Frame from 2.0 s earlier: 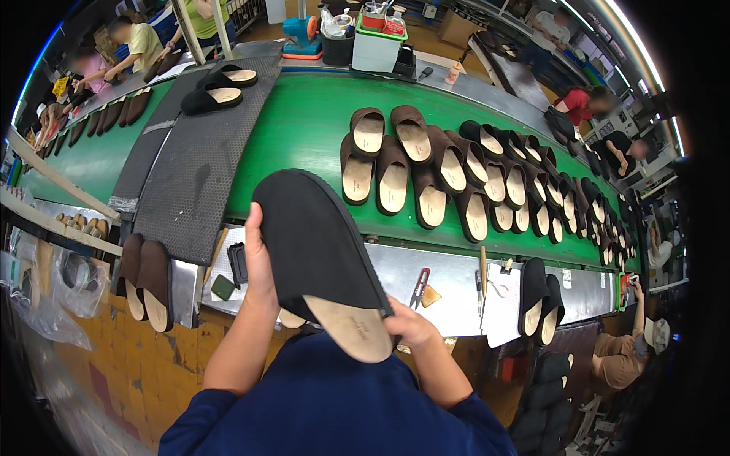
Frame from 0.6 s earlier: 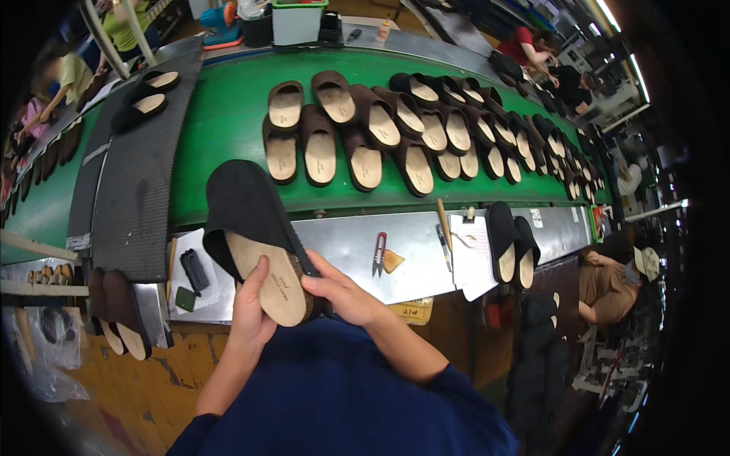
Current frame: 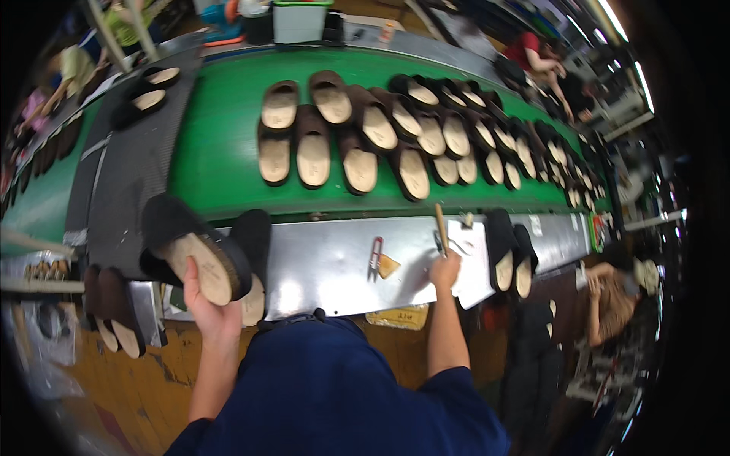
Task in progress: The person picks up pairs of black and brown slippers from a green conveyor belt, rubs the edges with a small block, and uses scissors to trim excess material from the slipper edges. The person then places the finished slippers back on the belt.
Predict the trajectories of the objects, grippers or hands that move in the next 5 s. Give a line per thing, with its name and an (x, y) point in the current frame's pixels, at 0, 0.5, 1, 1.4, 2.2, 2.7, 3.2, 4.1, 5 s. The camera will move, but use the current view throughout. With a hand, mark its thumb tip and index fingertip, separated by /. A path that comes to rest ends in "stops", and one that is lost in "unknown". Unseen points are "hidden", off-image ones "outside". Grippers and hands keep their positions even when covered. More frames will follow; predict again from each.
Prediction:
black slipper with tan insole: (194, 249) (185, 239) (184, 240) (177, 242) (166, 247) (150, 269) (153, 324) (180, 388) (212, 251)
small metal nippers: (461, 246) (439, 232) (417, 219) (286, 297) (309, 303) (292, 276) (290, 285) (316, 292) (360, 256)
left hand: (186, 262)/(204, 242) (184, 257)/(207, 233) (189, 266)/(213, 239) (195, 276)/(213, 248) (189, 283)/(205, 250) (218, 291)/(197, 265) (217, 301)/(207, 275) (145, 316)/(221, 304) (268, 292)/(254, 260)
right hand: (438, 255)/(444, 249) (463, 246)/(469, 247) (422, 224)/(413, 226) (286, 299)/(295, 294) (304, 312)/(311, 305) (289, 283)/(313, 282) (290, 291)/(330, 295) (328, 298)/(355, 300) (350, 285)/(366, 273)

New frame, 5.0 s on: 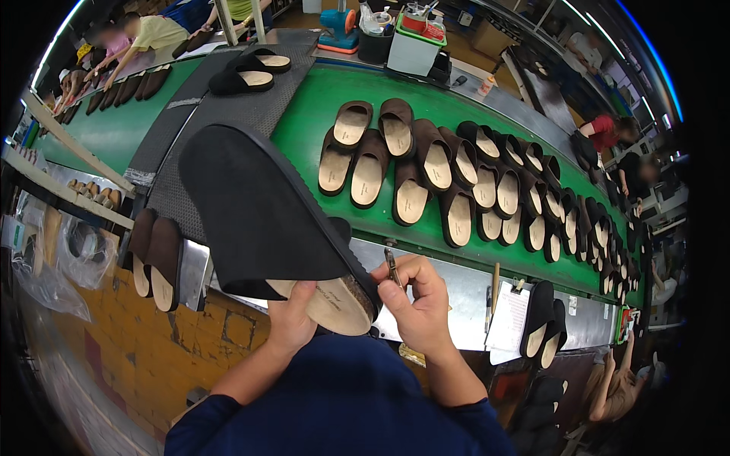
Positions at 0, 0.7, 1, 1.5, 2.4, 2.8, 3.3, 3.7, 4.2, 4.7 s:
black slipper with tan insole: (274, 228) (328, 195) (327, 187) (321, 191) (296, 202) (291, 238) (254, 268) (238, 314) (241, 322) (323, 247)
small metal nippers: (392, 269) (395, 246) (389, 244) (381, 249) (376, 269) (386, 301) (410, 321) (409, 323) (407, 324) (426, 315)
left hand: (307, 277)/(304, 249) (266, 344)/(275, 347) (261, 308)/(269, 306) (260, 308)/(268, 306) (251, 322)/(259, 322) (314, 278)/(327, 264) (317, 297)/(324, 281) (328, 304)/(313, 282) (325, 311)/(317, 288) (322, 285)/(333, 264)
right hand: (377, 290)/(393, 285) (357, 257)/(392, 249) (350, 254)/(385, 245) (341, 258)/(378, 250) (333, 278)/(372, 268) (355, 314)/(390, 302) (406, 329)/(430, 336) (407, 334)/(434, 346) (403, 336)/(428, 344) (427, 320)/(458, 326)

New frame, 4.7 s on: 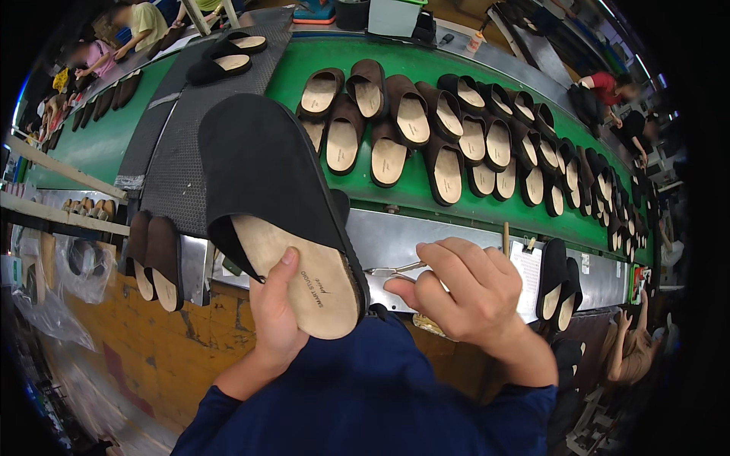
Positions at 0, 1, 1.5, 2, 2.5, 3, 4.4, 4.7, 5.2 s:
black slipper with tan insole: (283, 211) (281, 204) (264, 199) (268, 198) (279, 194) (271, 205) (314, 201) (312, 201) (307, 201)
small metal nippers: (394, 271) (381, 267) (383, 289) (378, 269) (382, 274) (389, 278) (390, 268) stops
red-handled thread snips: (442, 256) (442, 256) (442, 256) (442, 256) (442, 256) (442, 256) (418, 336) (415, 341) (420, 344)
left hand: (284, 249)/(298, 228) (294, 258)/(296, 230) (284, 258)/(288, 227) (289, 265)/(292, 233) (296, 263)/(298, 234) (278, 246)/(287, 226) (316, 246)/(317, 216) (316, 251)/(315, 219) (311, 252)/(312, 221)
right hand: (396, 277)/(433, 282) (389, 275)/(419, 270) (402, 291)/(431, 298) (402, 272)/(426, 276) (408, 287)/(433, 297) (390, 278)/(399, 285) (389, 307)/(399, 299) (387, 313)/(397, 302) (385, 323)/(397, 308)

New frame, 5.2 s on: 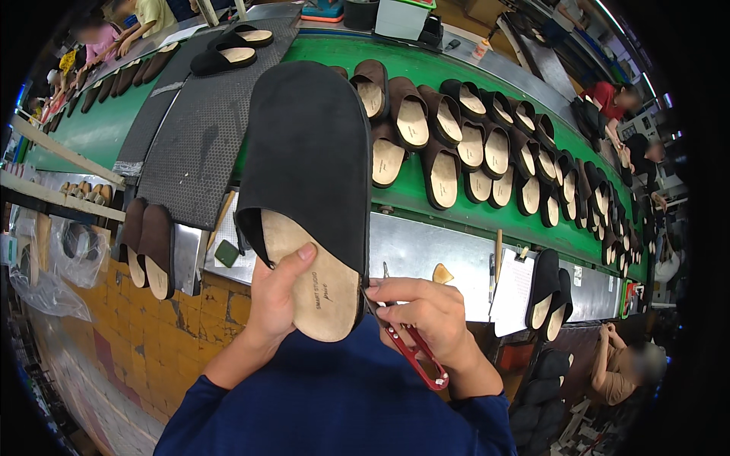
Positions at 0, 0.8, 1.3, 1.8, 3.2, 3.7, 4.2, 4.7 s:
red-handled thread snips: (408, 345) (413, 336) (411, 327) (384, 336) (380, 332) (366, 324) (411, 248) (416, 257)
right hand: (376, 323)/(387, 309) (376, 319)/(389, 306) (378, 306)/(392, 304) (372, 304)/(381, 300) (378, 312)/(386, 312) (372, 306)/(377, 310) (408, 268)/(412, 265) (391, 273)/(399, 248)

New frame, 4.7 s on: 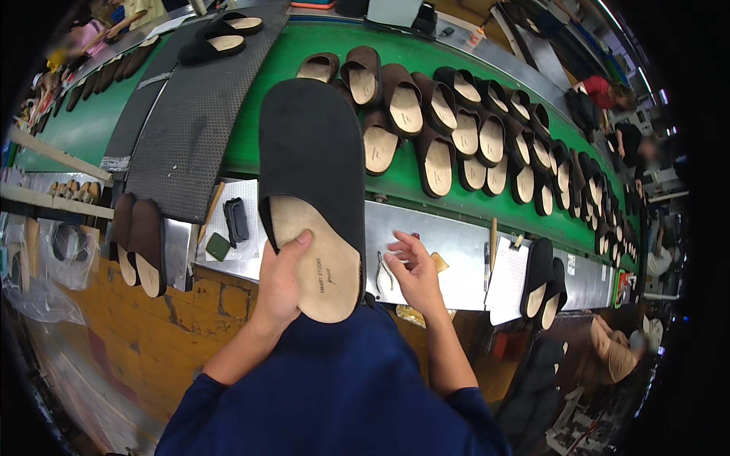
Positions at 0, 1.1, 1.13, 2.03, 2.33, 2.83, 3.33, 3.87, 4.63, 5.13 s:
black slipper with tan insole: (313, 199) (275, 194) (275, 193) (387, 181) (438, 200) (425, 218) (419, 220) (424, 178) (407, 200) (419, 206)
black slipper with tan insole: hidden hidden hidden (314, 225) (301, 231) (311, 206) (341, 213) (330, 161) (335, 193) (342, 201)
left hand: (307, 236)/(311, 214) (286, 271)/(300, 256) (290, 272)/(301, 257) (359, 314)/(352, 241) (293, 239)/(282, 227) (287, 220)/(296, 221) (338, 263)/(345, 221) (310, 229)/(277, 196) (313, 219)/(301, 190) (339, 236)/(303, 193)
right hand: (388, 264)/(396, 238) (358, 291)/(374, 248) (359, 292)/(375, 248) (400, 231)/(381, 218) (408, 249)/(394, 221) (395, 253)/(386, 231) (393, 260)/(379, 238) (434, 241)/(455, 229) (432, 233)/(421, 215) (434, 244)/(408, 231)

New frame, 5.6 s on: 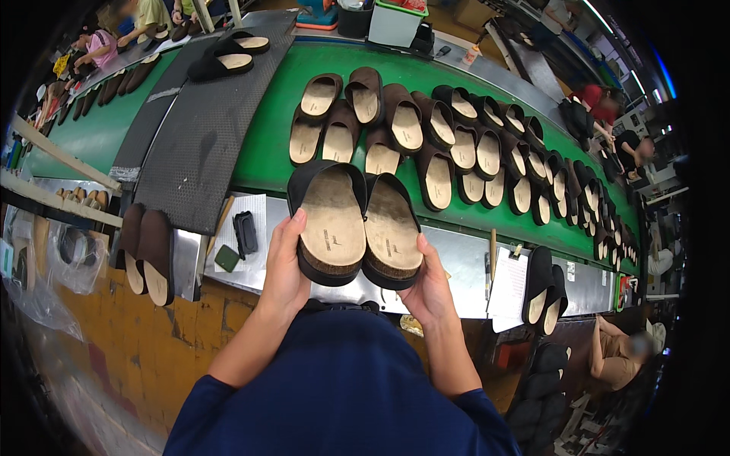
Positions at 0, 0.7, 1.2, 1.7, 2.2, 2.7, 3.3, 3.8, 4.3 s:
black slipper with tan insole: (392, 231) hidden hidden hidden hidden hidden (350, 247) (355, 246) (295, 173)
black slipper with tan insole: (328, 222) (312, 221) (360, 227) (370, 219) (369, 228) (344, 228) (304, 248) (309, 240) (251, 179)
red-handled thread snips: hidden (417, 263) (475, 222) (361, 269) (384, 309) (477, 265) (410, 279) (408, 264) (408, 264)
left hand: (298, 213)/(309, 211) (255, 218)/(305, 202) (346, 251)/(364, 227) (370, 279)/(359, 230) (371, 289)/(357, 237) (330, 288)/(340, 236) (282, 236)/(282, 241) (348, 262)/(327, 260) (261, 177)/(259, 189)
right hand: (422, 235)/(392, 230) (413, 274)/(426, 259) (464, 231)/(466, 227) (360, 291)/(365, 272) (360, 309)/(361, 292) (454, 257)/(457, 241) (421, 276)/(422, 262) (392, 281)/(398, 268) (368, 274)/(371, 266)

